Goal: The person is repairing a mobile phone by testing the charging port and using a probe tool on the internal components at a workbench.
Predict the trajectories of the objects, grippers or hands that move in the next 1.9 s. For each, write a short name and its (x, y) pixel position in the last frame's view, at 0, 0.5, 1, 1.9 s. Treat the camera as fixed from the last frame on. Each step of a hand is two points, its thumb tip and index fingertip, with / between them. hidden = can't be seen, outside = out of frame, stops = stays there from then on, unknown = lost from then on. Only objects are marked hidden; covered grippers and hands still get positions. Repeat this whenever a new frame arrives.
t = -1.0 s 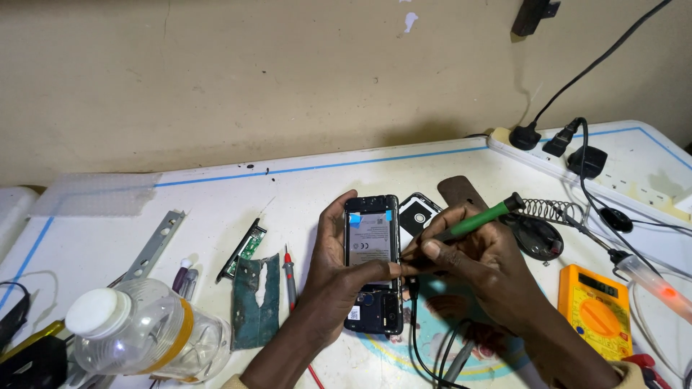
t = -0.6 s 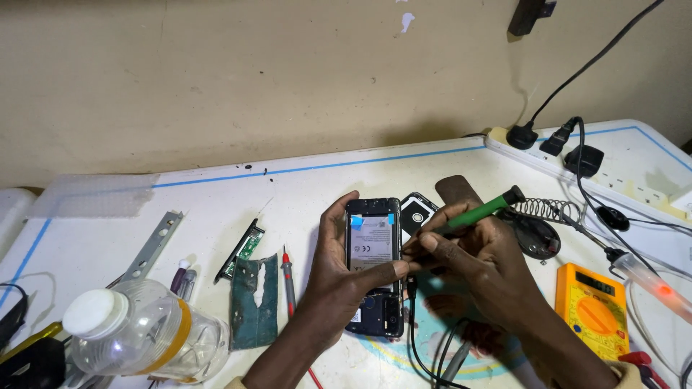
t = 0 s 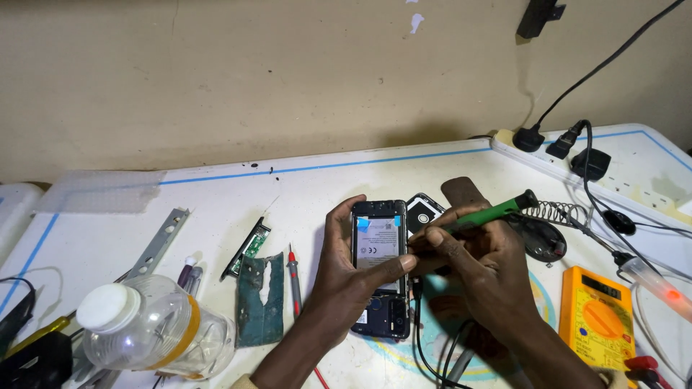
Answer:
opened black smartphone with exposed battery: (381, 268) (377, 267) (370, 266) (365, 262)
green-handled precision screwdriver: (478, 218) (468, 239) (450, 291) (441, 312)
left hand: (410, 264)/(367, 199) (405, 260)/(360, 205) (400, 259)/(353, 206) (382, 245)/(339, 203)
right hand: (433, 233)/(433, 230) (425, 237)/(427, 237) (411, 262)/(414, 258) (404, 279)/(411, 276)

